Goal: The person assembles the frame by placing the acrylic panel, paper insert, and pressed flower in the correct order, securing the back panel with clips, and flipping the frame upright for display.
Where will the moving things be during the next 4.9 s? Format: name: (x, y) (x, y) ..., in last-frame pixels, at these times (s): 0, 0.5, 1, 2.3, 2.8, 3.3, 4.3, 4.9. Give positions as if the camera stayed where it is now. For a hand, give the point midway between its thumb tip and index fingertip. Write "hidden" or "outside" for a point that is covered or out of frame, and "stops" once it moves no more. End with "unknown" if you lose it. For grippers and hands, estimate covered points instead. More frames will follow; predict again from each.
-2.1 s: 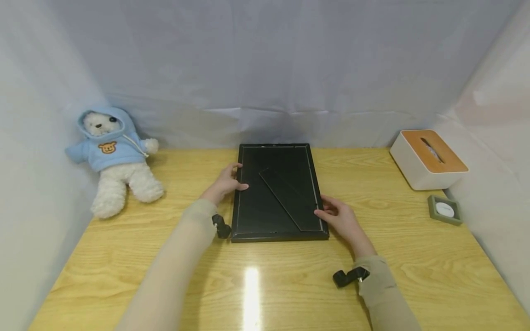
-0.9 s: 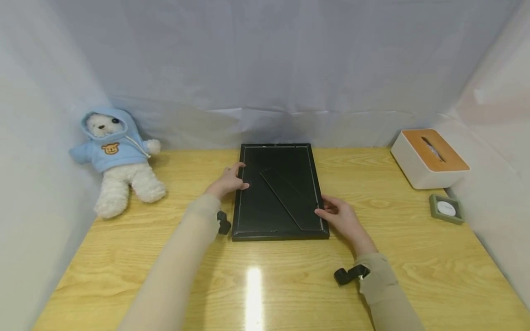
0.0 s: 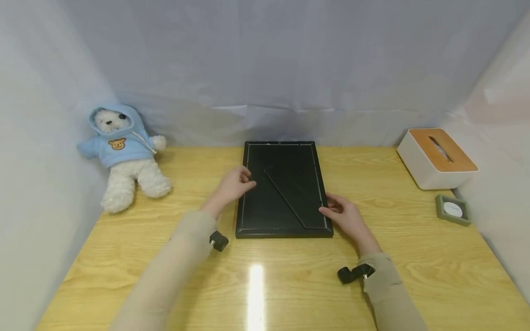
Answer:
left hand: (248, 178) (276, 221) (274, 223) (271, 225) (271, 224) (272, 212) (276, 217) (278, 216)

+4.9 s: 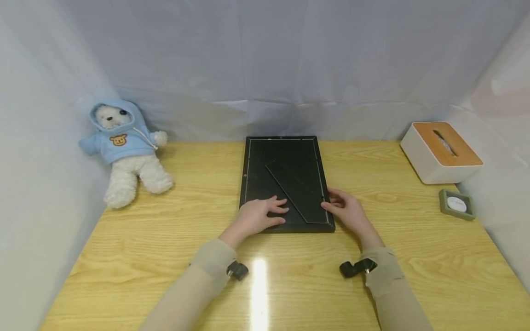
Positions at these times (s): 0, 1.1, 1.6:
left hand: (279, 212) (243, 197) (244, 198)
right hand: (316, 195) (317, 192) (314, 165)

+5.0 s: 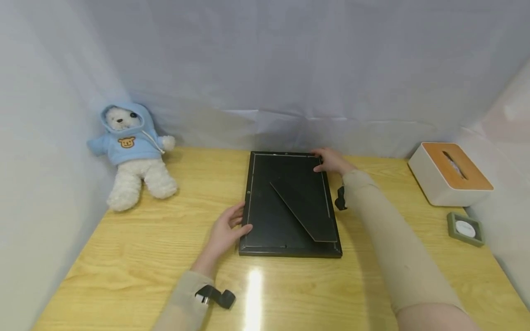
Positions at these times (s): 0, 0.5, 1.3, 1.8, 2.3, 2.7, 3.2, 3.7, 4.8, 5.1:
right hand: (303, 161) (302, 163) (307, 166) (323, 179) (324, 197) stops

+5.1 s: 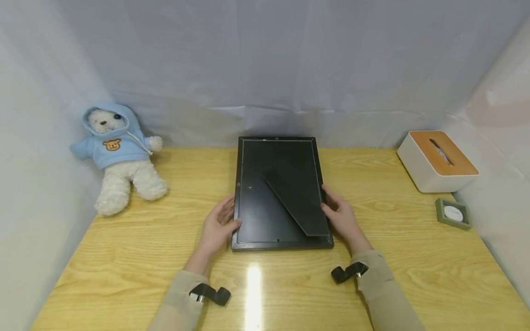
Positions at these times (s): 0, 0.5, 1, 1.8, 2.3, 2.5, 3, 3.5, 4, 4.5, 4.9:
black picture frame: (280, 192) (281, 181) (283, 176) (279, 175) (280, 170) (279, 167) (278, 165) (276, 164) (286, 179) (289, 177) (293, 175)
left hand: (232, 206) (231, 204) (230, 202) (223, 182) (222, 175) (221, 174) (220, 176) (218, 177) (220, 195) (227, 193) (232, 191)
right hand: (313, 192) (316, 187) (324, 184) (322, 183) (329, 168) (329, 164) (327, 169) (305, 203) (308, 223) (321, 200) (366, 140)

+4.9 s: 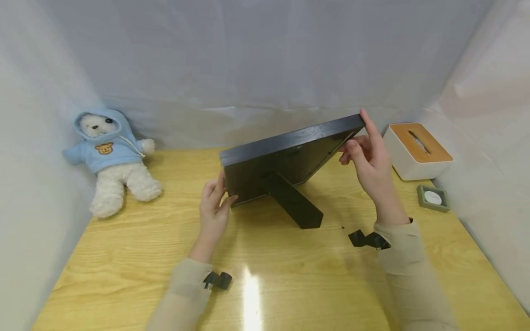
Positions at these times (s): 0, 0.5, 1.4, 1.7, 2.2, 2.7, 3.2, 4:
left hand: (225, 185) (226, 180) (240, 191) (250, 197) (262, 198) (280, 198) (290, 196) (230, 161)
right hand: (347, 130) (341, 116) (336, 109) (319, 111) (310, 121) (314, 123) (321, 132) (327, 122)

